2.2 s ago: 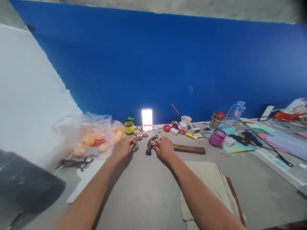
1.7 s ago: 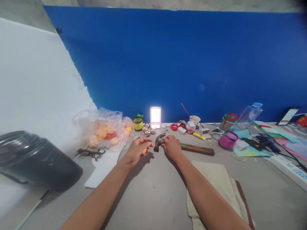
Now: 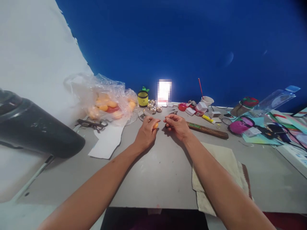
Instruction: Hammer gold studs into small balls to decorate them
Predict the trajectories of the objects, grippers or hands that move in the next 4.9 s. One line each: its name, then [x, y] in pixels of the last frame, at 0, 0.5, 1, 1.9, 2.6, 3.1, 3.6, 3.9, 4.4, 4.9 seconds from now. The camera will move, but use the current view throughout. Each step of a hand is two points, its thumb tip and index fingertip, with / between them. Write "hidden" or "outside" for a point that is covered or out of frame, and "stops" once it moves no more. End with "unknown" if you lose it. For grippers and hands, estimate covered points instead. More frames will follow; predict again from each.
left hand: [155, 129]/[160, 121] [154, 127]/[158, 125] [157, 127]/[158, 130] [159, 124]/[159, 116] [156, 121]/[158, 118] [159, 123]/[160, 119] [163, 128]/[161, 119] stops
right hand: [165, 119]/[166, 118] [164, 122]/[166, 120] [164, 122]/[166, 120] [166, 120]/[166, 119] [163, 123]/[164, 123] [161, 124]/[162, 124] [159, 127]/[161, 126] stops

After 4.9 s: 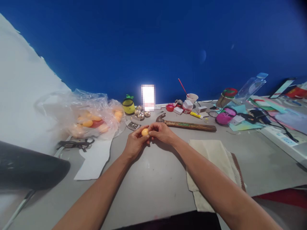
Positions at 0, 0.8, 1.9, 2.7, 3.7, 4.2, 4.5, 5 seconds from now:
claw hammer with wooden handle: [186, 125] [185, 125] [175, 121] [177, 116] [179, 117] [177, 122] [178, 121] [179, 120]
left hand: [152, 135]/[150, 126] [148, 131]/[148, 128] [149, 135]/[145, 132] unknown
right hand: [148, 134]/[149, 133] [163, 122]/[162, 118] [154, 119]/[153, 118] [155, 119]/[151, 115] [155, 119]/[150, 114] [155, 119]/[152, 114] [156, 118]/[154, 115] [156, 118]/[154, 116]

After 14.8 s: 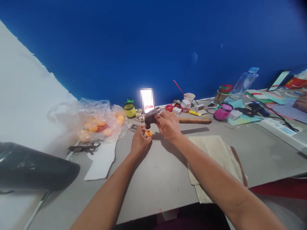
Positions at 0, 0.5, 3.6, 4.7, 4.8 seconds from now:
small orange ball: [149, 134] [148, 134] hidden [143, 138] [143, 140]
claw hammer with wooden handle: [177, 119] [176, 121] [185, 126] stops
left hand: [150, 136]/[146, 127] [149, 136]/[146, 128] [135, 127]/[134, 130] [147, 129]/[145, 130] [147, 129]/[145, 131]
right hand: [156, 121]/[153, 118] [156, 121]/[153, 118] [160, 123]/[160, 121] [146, 133]/[144, 133] [146, 133]/[144, 134]

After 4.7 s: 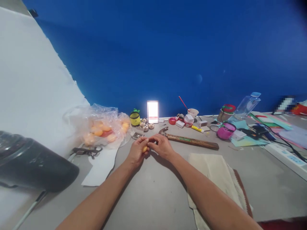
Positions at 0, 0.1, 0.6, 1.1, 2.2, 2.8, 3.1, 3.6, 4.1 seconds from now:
small orange ball: [145, 149] [145, 150] [144, 148] [147, 143] stops
left hand: [151, 139]/[148, 141] [151, 139]/[148, 142] [146, 138]/[151, 138] [153, 147]/[150, 139] [153, 144]/[150, 136] [154, 148]/[151, 140] [152, 144]/[150, 138] [153, 146]/[146, 141] [154, 147]/[150, 140]
right hand: [148, 143]/[146, 144] [149, 143]/[146, 144] [151, 139]/[150, 141] [152, 137]/[154, 138] [152, 139]/[153, 138] stops

